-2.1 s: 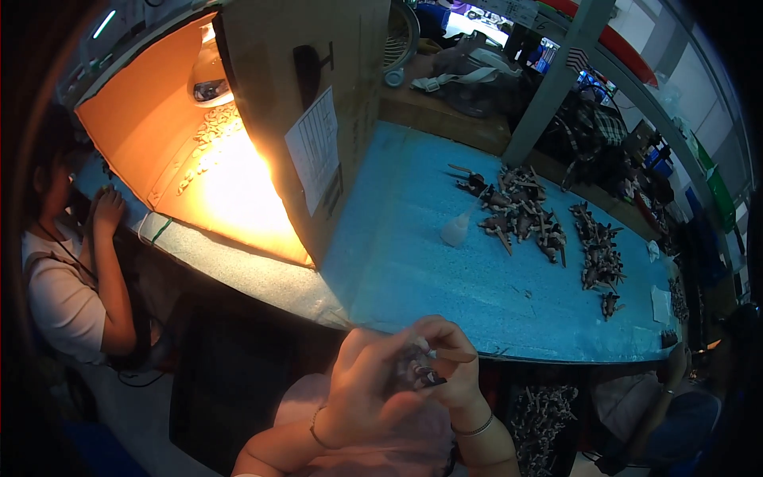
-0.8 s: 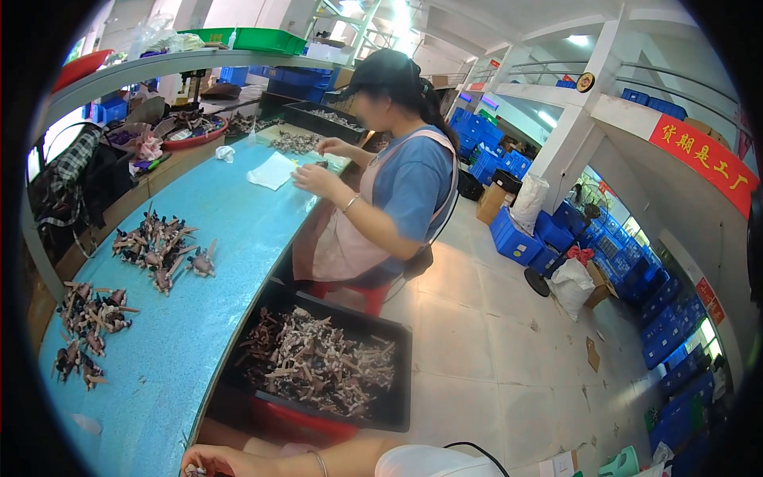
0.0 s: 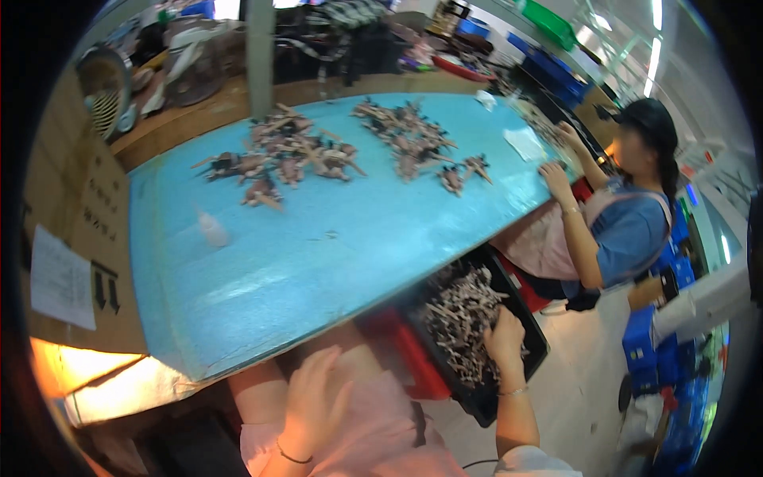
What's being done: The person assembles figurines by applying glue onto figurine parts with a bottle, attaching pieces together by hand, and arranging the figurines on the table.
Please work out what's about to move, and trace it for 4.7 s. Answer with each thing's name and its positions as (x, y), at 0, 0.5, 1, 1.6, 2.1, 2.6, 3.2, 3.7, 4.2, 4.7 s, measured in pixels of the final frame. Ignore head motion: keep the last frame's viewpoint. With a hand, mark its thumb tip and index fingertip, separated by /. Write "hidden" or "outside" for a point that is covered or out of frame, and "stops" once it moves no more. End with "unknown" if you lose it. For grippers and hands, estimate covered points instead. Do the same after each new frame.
translucent glue bottle: (213, 230) (213, 230) (213, 230) (220, 261) (339, 408) (311, 438) (330, 444) (323, 444) (316, 434) (313, 433)
brown figurine with sword: (331, 160) (326, 157) (270, 343) (203, 370) (225, 379) (227, 383) (223, 383) (225, 383) (219, 387) (222, 390)
left hand: (345, 386)/(335, 353) (346, 397)/(337, 372) (258, 351)/(234, 324) (211, 376)/(185, 356) (227, 384)/(190, 398) (232, 389)/(194, 403) (223, 389)/(188, 403) (224, 393)/(189, 395) (224, 403)/(185, 399) (223, 404)/(185, 402)
right hand: (488, 324)/(497, 304) (331, 165)/(337, 141) (245, 314)/(245, 307) (226, 281)/(225, 253) (347, 440)/(350, 367) (322, 476)/(329, 409) outside/(344, 409) outside/(344, 411) outside/(332, 405) outside/(329, 402)

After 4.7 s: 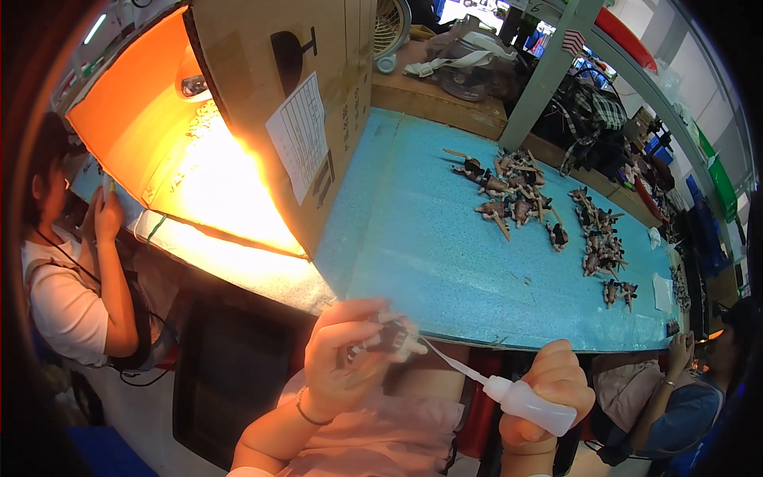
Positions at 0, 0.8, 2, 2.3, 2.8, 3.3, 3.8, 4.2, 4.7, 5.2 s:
translucent glue bottle: (532, 405) (468, 227) (458, 228) stops
brown figurine with sword: (391, 337) (325, 333) (250, 354) (287, 343) (323, 361) (328, 361) (320, 358) (336, 347) (378, 359) (377, 370)
small beige figurine piece: hidden hidden hidden (289, 318) (326, 345) (327, 347) (333, 337) (346, 326) hidden hidden
left hand: (390, 350)/(370, 328) (346, 343)/(314, 320) (262, 370)/(247, 346) (284, 363)/(280, 335) (319, 381)/(321, 348) (325, 380)/(323, 348) (346, 370)/(317, 344) (353, 358)/(332, 337) (353, 360)/(356, 332) (360, 357)/(361, 342)
right hand: (506, 455)/(536, 392) (458, 238)/(468, 222) (254, 242)/(247, 239) (297, 324)/(288, 307) (343, 359)/(335, 343) (354, 360)/(344, 346) (353, 358)/(347, 348) (354, 368)/(350, 337) (365, 392)/(390, 328) (375, 411)/(379, 337)

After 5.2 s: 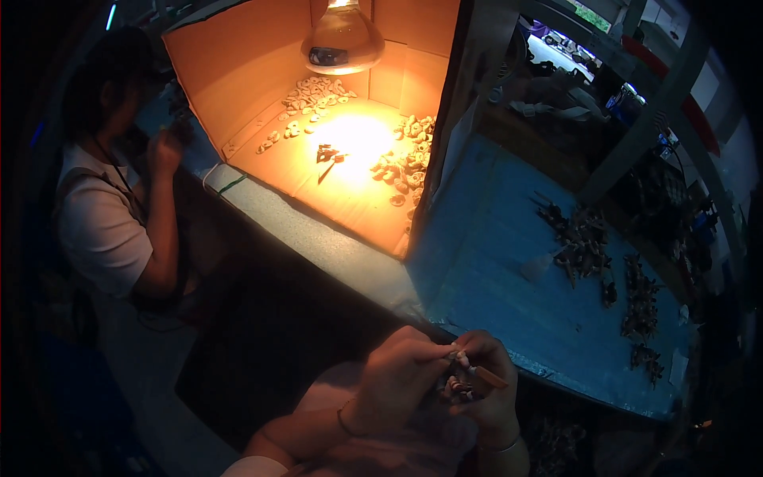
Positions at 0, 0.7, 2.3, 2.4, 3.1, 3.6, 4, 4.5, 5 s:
translucent glue bottle: (536, 267) (536, 267) (536, 267) (536, 267) (536, 267) (536, 267) (535, 264) (598, 362) (598, 423)
brown figurine with sword: (458, 378) (473, 375) (528, 394) (567, 416) hidden hidden hidden hidden hidden
brown figurine with sword: (608, 292) (608, 292) (608, 292) (608, 292) (609, 294) (513, 333) (470, 312) (490, 334) (502, 349)
left hand: (445, 363)/(452, 349) (473, 409)/(462, 339) (485, 414)/(516, 373) (491, 409)/(519, 377) (503, 351)/(517, 336) (508, 346)/(508, 319) (470, 323)/(467, 299) (481, 338)/(481, 315) (499, 360)/(490, 345)
right hand: (444, 416)/(466, 348) (464, 404)/(464, 341) (524, 410)/(537, 389) (564, 425)/(579, 406) (604, 297)/(620, 287) (508, 356)/(540, 314) (521, 270)/(538, 255) (589, 368)/(593, 350) (567, 458)/(596, 412)

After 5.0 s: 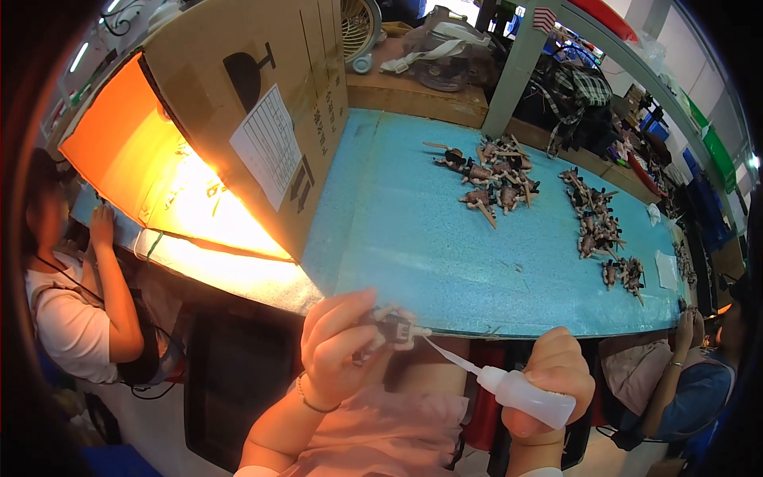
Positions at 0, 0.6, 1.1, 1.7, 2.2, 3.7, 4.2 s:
translucent glue bottle: (528, 397) (517, 399) (518, 402) (517, 400) (527, 389) (456, 213) hidden
brown figurine with sword: (391, 328) (389, 328) (387, 324) (380, 326) (378, 328) (300, 341) (197, 337)
left hand: (403, 337)/(367, 329) (399, 339)/(366, 329) (381, 331)/(361, 322) (395, 343)/(362, 316) (393, 343)/(362, 316) (355, 347)/(321, 321) (235, 339)/(220, 323)
right hand: (492, 445)/(529, 379) (478, 445)/(516, 383) (482, 440)/(519, 387) (484, 447)/(518, 382) (504, 438)/(532, 369) (446, 217)/(449, 207) (323, 298)/(322, 288)

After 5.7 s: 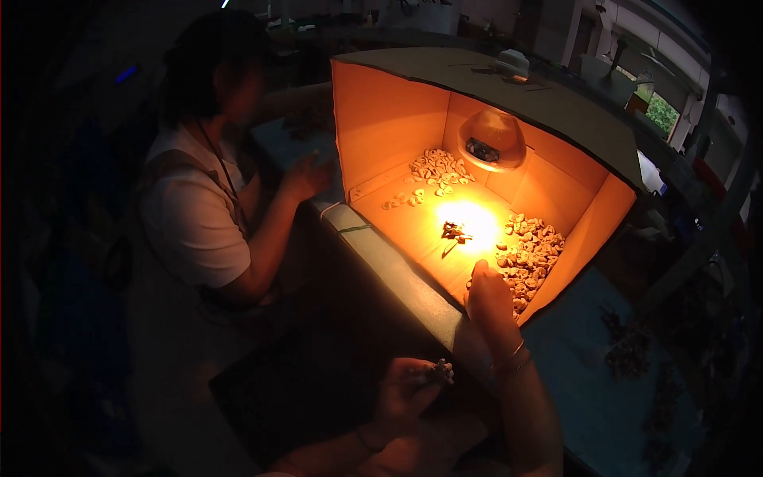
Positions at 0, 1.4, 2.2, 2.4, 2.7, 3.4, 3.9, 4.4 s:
brown figurine with sword: (432, 373) (537, 427) (535, 422) (530, 421) (531, 419) (549, 443) (550, 441) (556, 439)
left hand: (435, 387)/(429, 364) (524, 439)/(532, 420) (526, 437)/(529, 411) (523, 432)/(528, 409) (525, 429)/(530, 410) (540, 467)/(566, 421) (543, 470)/(562, 422) (534, 458)/(553, 408)
right hand: (477, 278)/(479, 275) (556, 421)/(565, 409) (550, 436)/(566, 424) (550, 431)/(561, 423) (545, 435)/(562, 421) (530, 460)/(564, 426) (528, 457)/(558, 418) (554, 458)/(554, 417)

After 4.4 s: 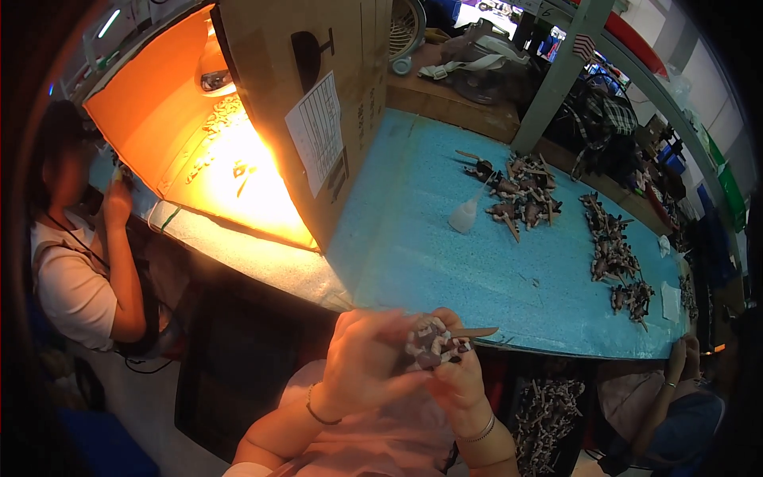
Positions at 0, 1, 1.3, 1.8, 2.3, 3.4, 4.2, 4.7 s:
translucent glue bottle: (464, 216) (464, 216) (464, 216) (464, 216) (487, 238) (542, 381) (537, 393) (543, 390)
brown figurine with sword: (504, 213) (504, 213) (525, 216) (401, 277) (383, 283) (421, 320) (417, 317) (413, 317)
left hand: (422, 374)/(393, 309) (430, 315)/(435, 292) (438, 320)/(444, 293) (410, 294)/(403, 259) (382, 294)/(391, 261) (410, 329)/(403, 313) (407, 327)/(396, 312) (405, 332)/(392, 307)
right hand: (439, 371)/(426, 314) (546, 313)/(565, 290) (527, 228)/(528, 222) (483, 238)/(501, 217) (482, 246)/(485, 236) (517, 429)/(545, 373) (520, 440)/(537, 387) (523, 437)/(548, 382)

